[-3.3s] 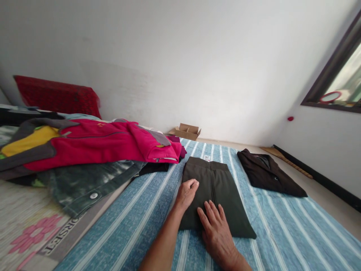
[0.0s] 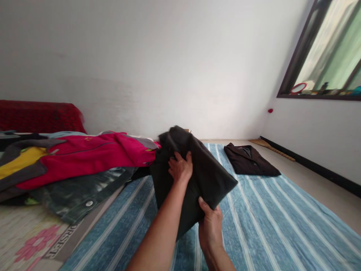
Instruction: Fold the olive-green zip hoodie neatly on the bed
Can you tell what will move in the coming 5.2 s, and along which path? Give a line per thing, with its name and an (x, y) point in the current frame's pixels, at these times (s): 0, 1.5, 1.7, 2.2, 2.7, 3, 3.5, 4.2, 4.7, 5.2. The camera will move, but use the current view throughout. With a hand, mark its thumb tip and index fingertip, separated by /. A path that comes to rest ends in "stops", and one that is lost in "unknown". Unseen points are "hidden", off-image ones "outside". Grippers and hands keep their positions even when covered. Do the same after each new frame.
olive-green zip hoodie: (189, 179) (197, 195) (195, 200) (195, 203) stops
right hand: (199, 200)/(202, 191) (231, 216)/(233, 214) (231, 227)/(233, 226) (236, 238)/(235, 244) (237, 240)/(242, 254) (231, 206)/(230, 208) (226, 205)/(225, 199) (228, 206)/(220, 199) (228, 207)/(221, 202) (227, 207)/(221, 198)

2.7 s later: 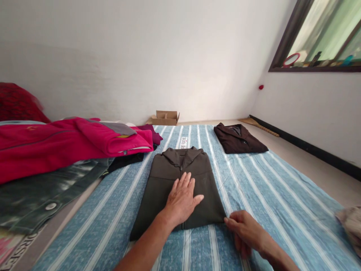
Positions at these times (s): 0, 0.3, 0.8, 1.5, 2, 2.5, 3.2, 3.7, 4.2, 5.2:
left hand: (201, 195)/(195, 181) (202, 200)/(197, 182) (201, 203)/(198, 184) stops
right hand: (225, 219)/(229, 231) (219, 189)/(218, 191) (214, 188)/(213, 181) (216, 189)/(208, 182) (216, 189)/(209, 185) (215, 189)/(209, 181) (215, 189)/(209, 180) (215, 189)/(208, 182) stops

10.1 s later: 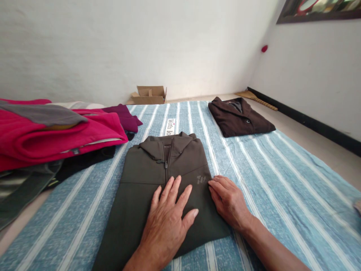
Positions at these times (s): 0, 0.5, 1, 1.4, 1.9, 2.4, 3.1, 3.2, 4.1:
right hand: (212, 188)/(206, 185) (211, 189)/(206, 185) (205, 195)/(200, 182) stops

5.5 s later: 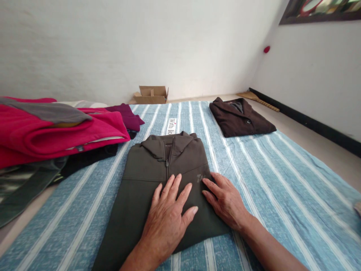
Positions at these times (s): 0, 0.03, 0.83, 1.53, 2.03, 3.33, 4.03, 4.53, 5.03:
right hand: (206, 192)/(203, 181) (206, 192)/(203, 181) (207, 192)/(204, 182) (208, 192)/(204, 182) (208, 191)/(204, 183) (205, 190)/(205, 181) (209, 182)/(209, 178) (210, 179)/(209, 177) (208, 165)/(207, 166)

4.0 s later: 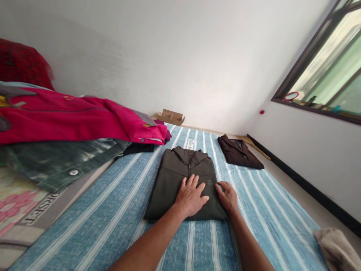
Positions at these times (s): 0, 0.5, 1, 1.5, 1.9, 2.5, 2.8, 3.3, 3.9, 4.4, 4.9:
left hand: (208, 197)/(204, 184) (209, 199)/(206, 184) (210, 199)/(210, 187) (210, 198)/(210, 188) (210, 198)/(211, 190) (212, 204)/(210, 189) (213, 208)/(211, 189) (216, 211)/(214, 192) unknown
right hand: (217, 184)/(215, 184) (217, 183)/(215, 185) (216, 174)/(214, 176) (216, 172)/(216, 171) (218, 174)/(217, 171) (218, 177)/(217, 172) (218, 178)/(217, 174) (218, 178)/(216, 174) (218, 179)/(216, 174) (220, 179)/(217, 174) (218, 181)/(214, 177)

